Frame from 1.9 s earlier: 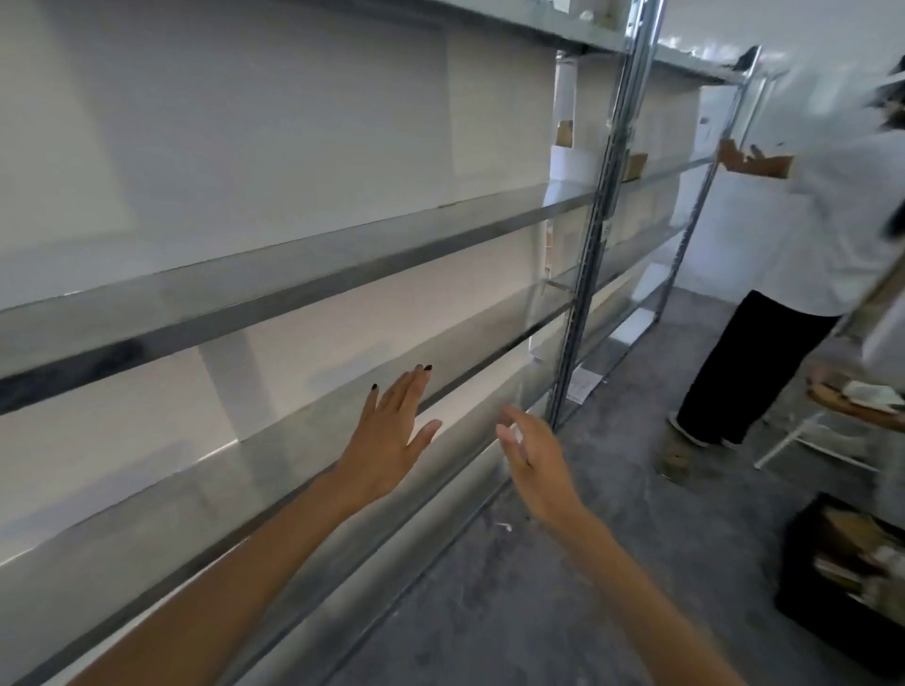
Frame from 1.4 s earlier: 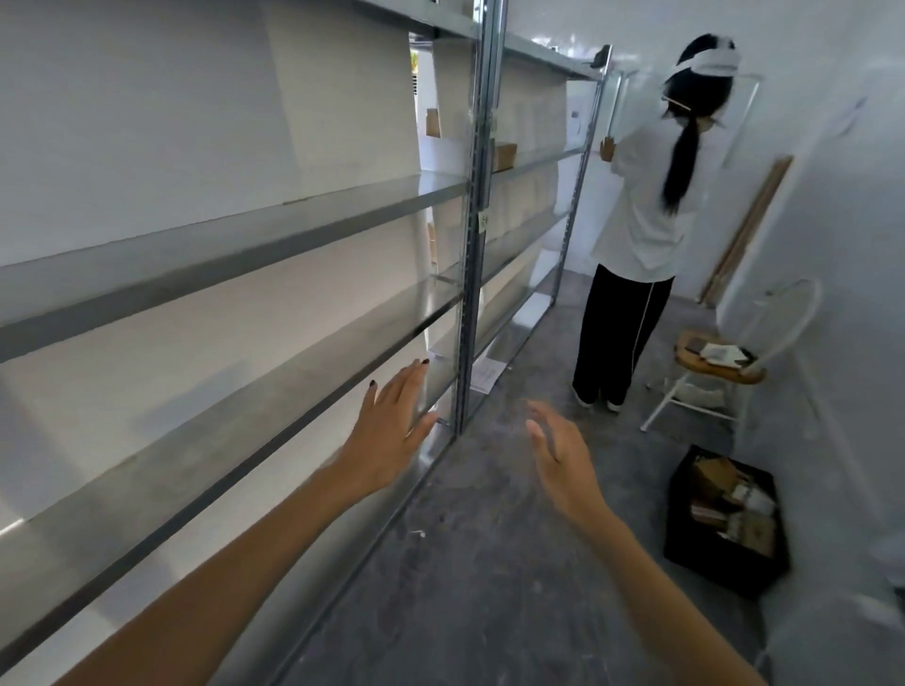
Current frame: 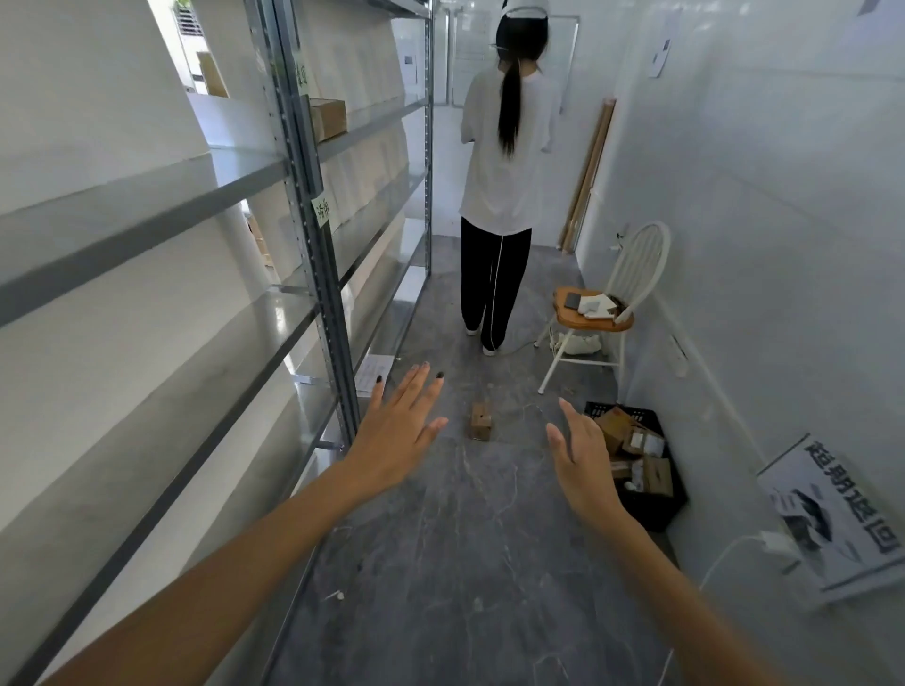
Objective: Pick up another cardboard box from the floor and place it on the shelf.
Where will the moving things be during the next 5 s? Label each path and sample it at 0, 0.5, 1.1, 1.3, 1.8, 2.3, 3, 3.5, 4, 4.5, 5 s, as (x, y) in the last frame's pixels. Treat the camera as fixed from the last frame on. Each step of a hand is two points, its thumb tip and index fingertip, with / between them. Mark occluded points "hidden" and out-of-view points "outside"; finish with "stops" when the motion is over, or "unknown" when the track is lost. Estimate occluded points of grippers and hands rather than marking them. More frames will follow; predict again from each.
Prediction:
small cardboard box with green note: (481, 421) (481, 421) (481, 421) (481, 421) (481, 421) (481, 421) (481, 421) (481, 421) (481, 421) (481, 421) (486, 366)
left hand: (441, 415)/(437, 370) (486, 358)/(471, 328) (489, 323)/(477, 297) (492, 305)/(478, 284) (502, 285)/(489, 267) (512, 257)/(496, 246) (485, 265)/(472, 258) (469, 272)/(456, 271) (446, 313)/(437, 313) (472, 404)/(465, 404) (480, 359)/(482, 358)
right hand: (551, 425)/(563, 400) (571, 366)/(577, 350) (551, 333)/(560, 323) (545, 319)/(554, 309) (542, 297)/(550, 292) (540, 275)/(545, 272) (522, 273)/(528, 275) (516, 287)/(519, 292) (501, 342)/(502, 348) (490, 404)/(491, 411) (491, 355)/(493, 355)

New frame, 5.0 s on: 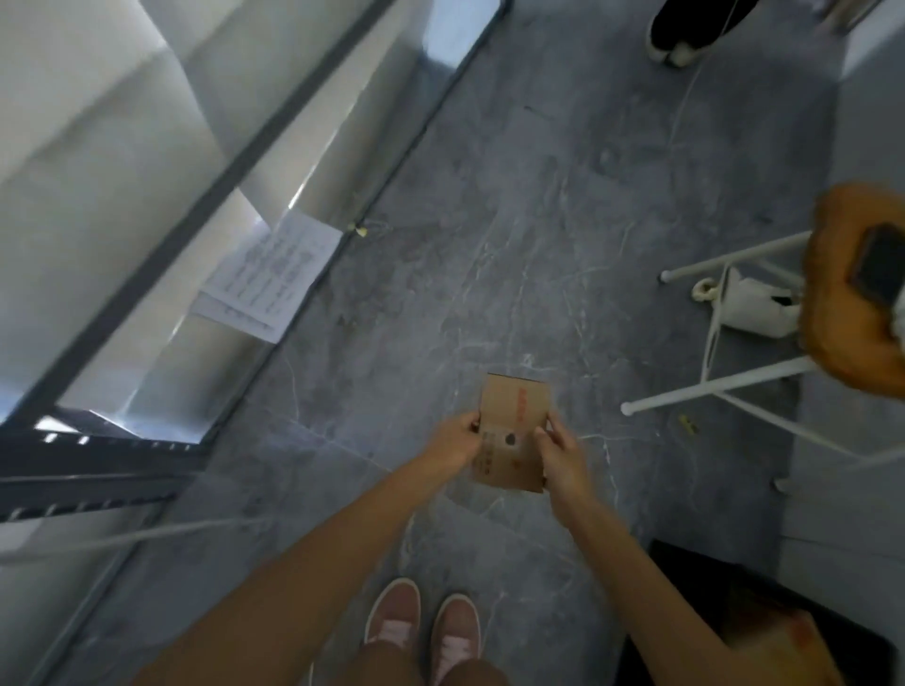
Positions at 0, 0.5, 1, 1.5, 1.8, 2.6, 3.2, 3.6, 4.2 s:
small cardboard box with green note: (512, 431) (781, 330) hidden hidden hidden hidden hidden hidden hidden
left hand: (492, 436)/(504, 430) (666, 280)/(753, 237) unknown
right hand: (536, 429)/(544, 409) outside unknown

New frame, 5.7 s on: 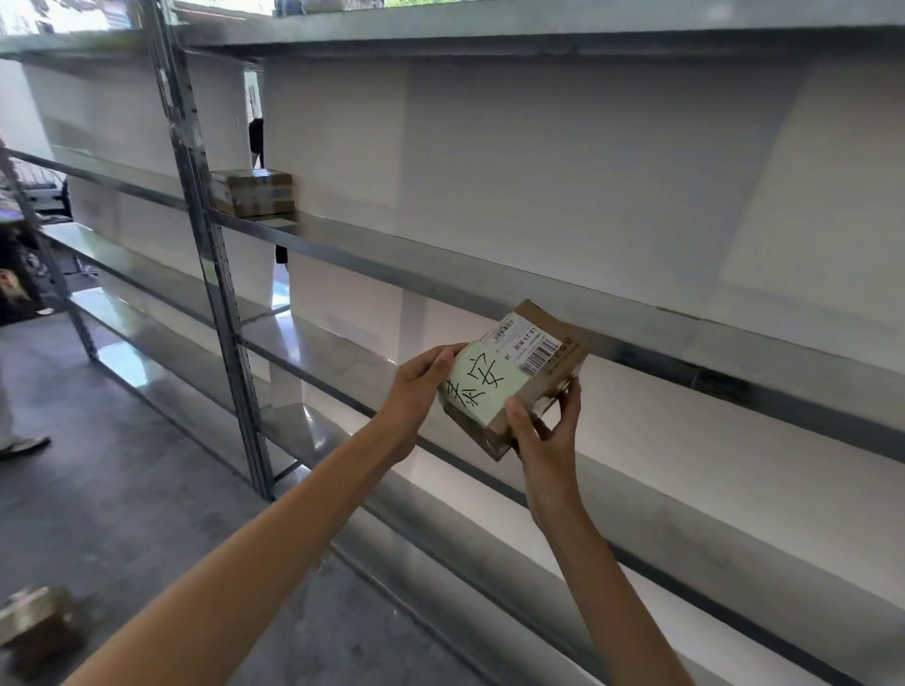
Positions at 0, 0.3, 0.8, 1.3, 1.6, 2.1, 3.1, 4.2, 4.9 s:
small cardboard box with green note: (512, 376) (506, 378) (511, 375) (484, 349) (463, 327) (349, 303) (338, 252) (300, 217) (226, 264)
left hand: (450, 350)/(472, 346) (439, 352)/(463, 346) (445, 350)/(469, 346) (434, 324)/(454, 316) (422, 317)/(430, 297) (310, 274)/(322, 269) (292, 233)/(307, 236) (260, 204)/(270, 205) (185, 251)/(200, 253)
right hand: (501, 406)/(557, 366) (496, 408)/(556, 368) (502, 405)/(561, 368) (468, 368)/(522, 351) (446, 348)/(505, 332) (399, 287)/(416, 283) (353, 256)/(378, 254) (311, 240)/(332, 230) (237, 280)/(257, 278)

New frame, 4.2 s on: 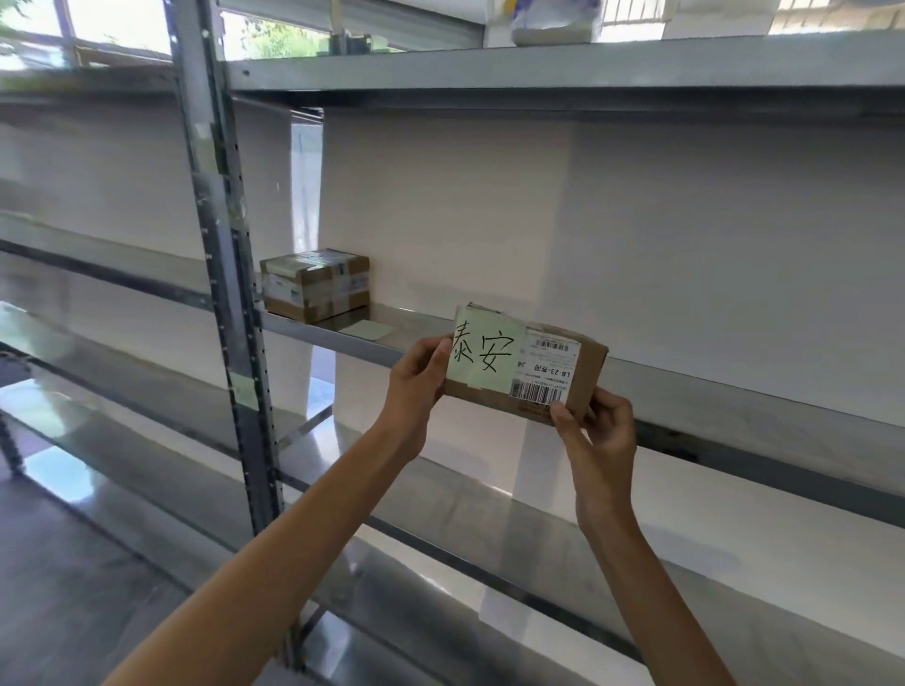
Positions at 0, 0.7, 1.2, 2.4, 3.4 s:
small cardboard box with green note: (525, 365) (348, 425) (323, 421) (284, 425) (325, 421)
left hand: (448, 345)/(464, 345) (278, 410)/(298, 409) (256, 411)/(275, 407) (238, 411)/(260, 416) (301, 426)/(304, 427)
right hand: (550, 406)/(582, 385) (374, 454)/(397, 443) (349, 440)/(366, 432) (295, 438)/(315, 443) (344, 434)/(353, 434)

